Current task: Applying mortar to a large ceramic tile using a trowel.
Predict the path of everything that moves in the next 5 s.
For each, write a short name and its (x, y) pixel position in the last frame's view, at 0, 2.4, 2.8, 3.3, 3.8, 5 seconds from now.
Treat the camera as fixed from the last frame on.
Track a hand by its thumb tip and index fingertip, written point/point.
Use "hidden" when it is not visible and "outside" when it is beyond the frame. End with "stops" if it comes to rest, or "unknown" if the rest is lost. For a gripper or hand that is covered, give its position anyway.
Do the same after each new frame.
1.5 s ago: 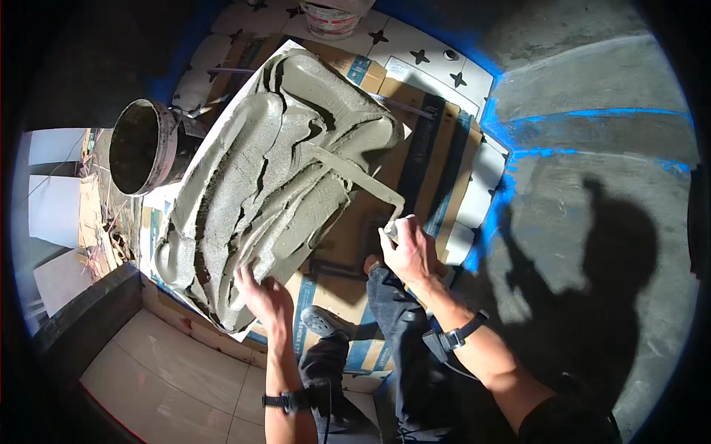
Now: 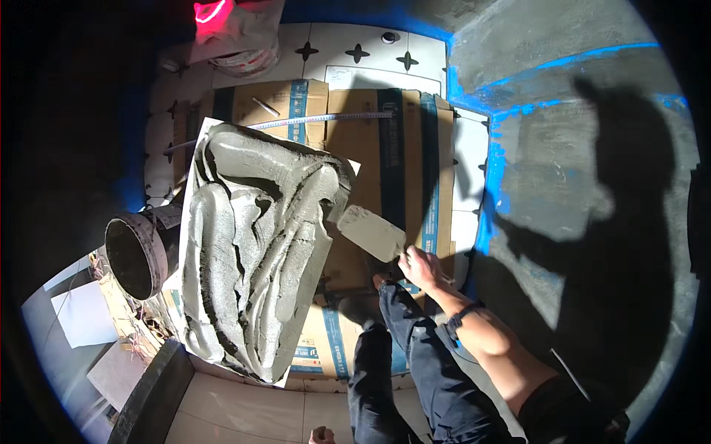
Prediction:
metal trowel with wooden handle: (381, 239) (287, 139) (248, 79) (189, 151) (209, 121) (202, 262)
left hand: (326, 430)/(324, 428) (398, 429)/(398, 427) (404, 421)/(405, 419) (406, 411)/(406, 409) (386, 442)/(391, 441) outside
right hand: (396, 253)/(405, 255) (307, 121)/(317, 113) (269, 64)/(282, 58) (196, 127)/(203, 123) (226, 109)/(233, 105) (214, 266)/(223, 259)

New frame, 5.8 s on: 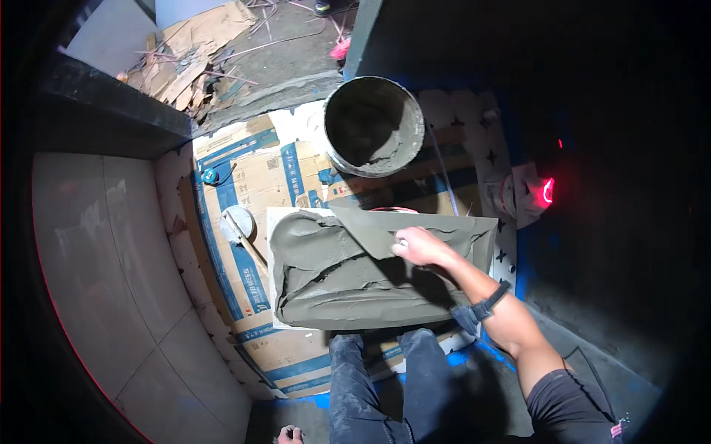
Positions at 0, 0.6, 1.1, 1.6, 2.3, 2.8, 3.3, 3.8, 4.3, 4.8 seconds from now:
metal trowel with wooden handle: (375, 235) (339, 230) (358, 235) (321, 218) (442, 207) (392, 180) (424, 166) (356, 236) (265, 200) (282, 259)
left hand: (297, 428)/(297, 428) (301, 431)/(305, 434) (304, 430)/(307, 432) (315, 433)/(320, 437) (311, 425)/(311, 425) (323, 429)/(324, 432) (337, 434)/(340, 436) (338, 438)/(338, 438) (302, 431)/(304, 431) (293, 434)/(295, 435)
right hand: (397, 248)/(401, 246) (353, 250)/(357, 251) (376, 256)/(385, 252) (341, 234)/(349, 232) (464, 207)/(466, 211) (426, 186)/(431, 182) (441, 204)/(451, 197) (372, 255)/(381, 267) (274, 216)/(288, 214) (301, 269)/(312, 260)

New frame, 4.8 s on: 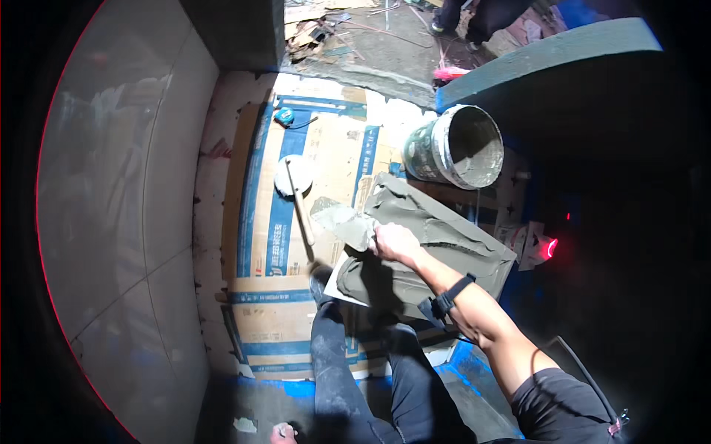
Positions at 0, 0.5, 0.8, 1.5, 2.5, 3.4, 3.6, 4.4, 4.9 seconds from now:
metal trowel with wooden handle: (351, 229) (377, 202) (366, 148) (332, 235) (374, 302) (369, 282) (364, 294) (349, 313) (360, 271)
left hand: (292, 426)/(294, 427) (303, 435)/(306, 433) (323, 438)/(325, 436) outside outside (389, 443)/(388, 442) (395, 440)/(393, 438) (394, 442)/(391, 440) (388, 443)/(386, 441)
right hand: (372, 243)/(383, 238) (403, 218)/(405, 215) (386, 155)/(390, 158) (355, 242)/(361, 238) (397, 316)/(403, 307) (397, 288)/(401, 283) (382, 287)/(390, 281) (367, 307)/(372, 300) (377, 283)/(386, 275)

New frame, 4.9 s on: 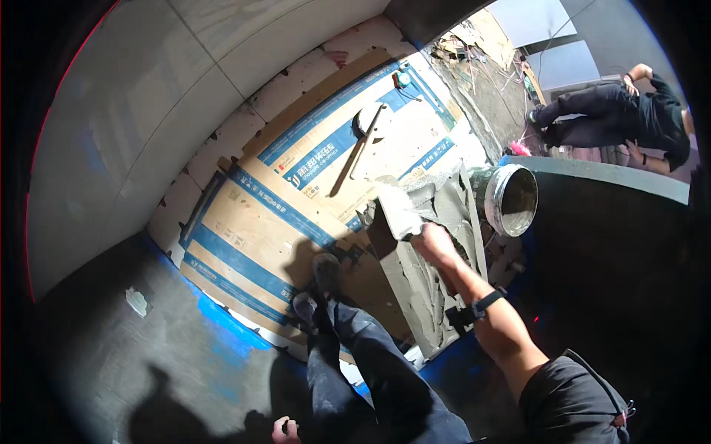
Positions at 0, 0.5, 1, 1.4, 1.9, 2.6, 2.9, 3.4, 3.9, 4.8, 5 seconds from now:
metal trowel with wooden handle: (403, 219) (343, 235) (371, 264) (363, 248) (394, 326) (463, 193) (470, 261) (478, 322) (433, 333) (467, 317) (461, 332)
left hand: (291, 421)/(288, 418) (260, 425)/(258, 423) (217, 398)/(214, 394) (150, 342)/(151, 343) (160, 299)/(159, 299) (207, 346)/(206, 347) (216, 340)/(213, 340) (255, 296)/(246, 289) (278, 285)/(272, 275) (285, 267)/(276, 259) (295, 268)/(288, 260)
right hand: (412, 238)/(420, 238) (370, 251)/(374, 251) (377, 270)/(381, 270) (377, 252)/(381, 255) (398, 353)/(402, 354) (453, 203)/(447, 203) (458, 268)/(452, 268) (474, 326)/(464, 331) (424, 348)/(418, 349) (457, 332)/(453, 330) (453, 345)/(449, 342)

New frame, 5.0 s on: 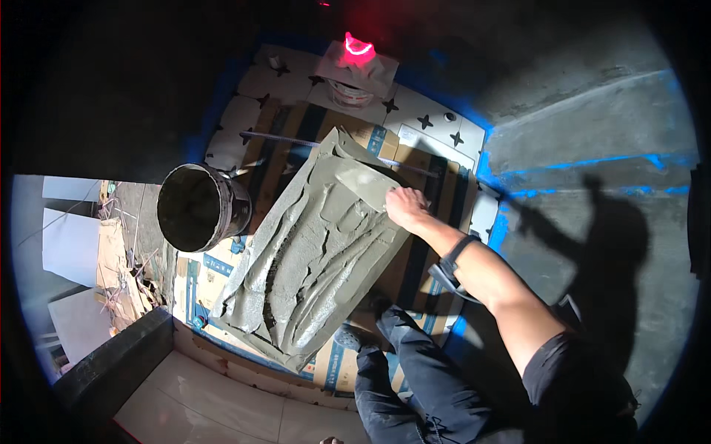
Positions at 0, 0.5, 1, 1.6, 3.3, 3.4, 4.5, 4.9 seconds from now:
metal trowel with wooden handle: (372, 189) (391, 224) (410, 221) (352, 300) (307, 345) (312, 346) (300, 301) (351, 269)
left hand: (335, 439)/(335, 436) (338, 438)/(338, 435) (332, 438)/(332, 436) (334, 442)/(334, 439) outside outside outside outside
right hand: (394, 198)/(394, 197) (415, 230)/(415, 227) (433, 236)/(433, 234) (377, 309)/(382, 305) (326, 344)/(332, 338) (332, 348)/(338, 342) (318, 319)/(321, 313) (365, 292)/(371, 290)

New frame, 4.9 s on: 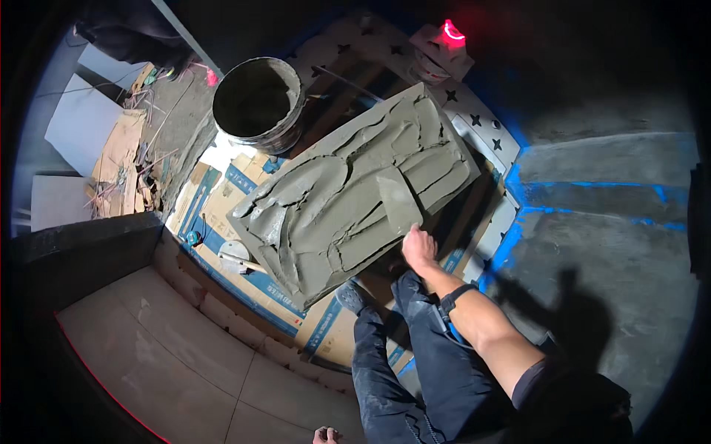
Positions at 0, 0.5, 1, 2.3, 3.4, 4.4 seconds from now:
metal trowel with wooden handle: (402, 208) (431, 192) (400, 242) (387, 204) (261, 110) (369, 194)
left hand: (331, 429)/(331, 428) (322, 422)/(320, 419) (319, 411)/(318, 407) (334, 399)/(332, 397) (421, 440)/(429, 442) (334, 438)/(335, 439)
right hand: (409, 233)/(414, 235) (440, 212)/(443, 213) (420, 257)/(422, 254) (416, 219)/(429, 216) (273, 106)/(282, 103) (382, 215)/(393, 214)

